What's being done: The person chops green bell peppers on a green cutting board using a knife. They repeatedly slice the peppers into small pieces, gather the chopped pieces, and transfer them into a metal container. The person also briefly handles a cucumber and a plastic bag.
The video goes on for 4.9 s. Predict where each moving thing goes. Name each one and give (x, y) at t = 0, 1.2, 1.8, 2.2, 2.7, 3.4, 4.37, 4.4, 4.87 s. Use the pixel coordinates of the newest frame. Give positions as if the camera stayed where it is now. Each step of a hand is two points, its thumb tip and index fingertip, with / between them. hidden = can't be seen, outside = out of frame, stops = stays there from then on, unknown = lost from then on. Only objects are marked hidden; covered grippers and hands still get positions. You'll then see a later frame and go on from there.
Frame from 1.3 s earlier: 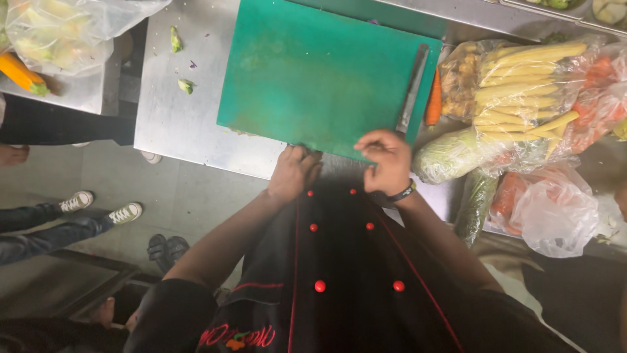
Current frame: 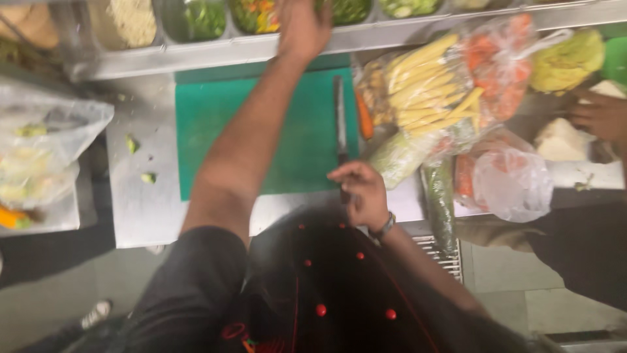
square metal container of chopped peppers: (345, 10) outside (305, 148) (299, 150) (295, 161) (306, 162) (312, 158) (313, 158) outside
left hand: (324, 2)/outside outside (296, 205)/(293, 190) (253, 163)/(257, 170) (249, 170)/(255, 178) (252, 168)/(257, 179) (259, 159)/(265, 172) (259, 162)/(266, 173) (261, 165)/(260, 166)
right hand: (351, 194)/(344, 184) (401, 204)/(401, 194) (344, 171)/(339, 158) (339, 174)/(337, 166) (335, 185)/(331, 176) (342, 190)/(338, 182) (347, 186)/(340, 174) (349, 185)/(343, 172) (417, 18)/outside

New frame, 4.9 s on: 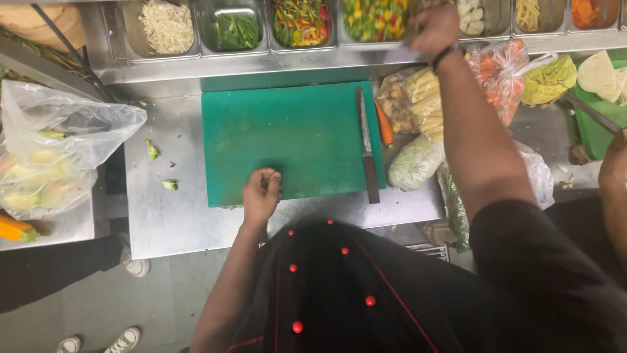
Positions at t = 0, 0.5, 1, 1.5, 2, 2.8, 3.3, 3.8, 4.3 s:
square metal container of chopped peppers: (377, 20) (355, 16) (355, 16) (355, 16) (355, 16) (355, 16) hidden hidden hidden
long knife with brown handle: (367, 145) (365, 136) (349, 149) (307, 147) (267, 164) (270, 122) stops
elongated green vegetable scrap: (152, 150) (152, 150) (152, 150) (152, 150) (123, 162) hidden hidden (315, 237) hidden
small stubby green vegetable scrap: (170, 184) (170, 184) (170, 184) (170, 184) (170, 184) hidden hidden (307, 238) hidden
left hand: (277, 173)/(275, 174) (279, 172)/(275, 172) (267, 178)/(263, 178) (217, 202)/(216, 202) (130, 158)/(104, 145) (158, 183)/(153, 176) (160, 236)/(166, 239) (310, 225)/(309, 224) (250, 222)/(244, 223)
right hand: (415, 46)/(416, 29) (369, 180)/(370, 170) (353, 198)/(353, 184) (329, 204)/(330, 166) (307, 216)/(299, 206) (318, 182)/(314, 174) (334, 240)/(331, 233) (333, 292)/(335, 283) (355, 292)/(356, 283)

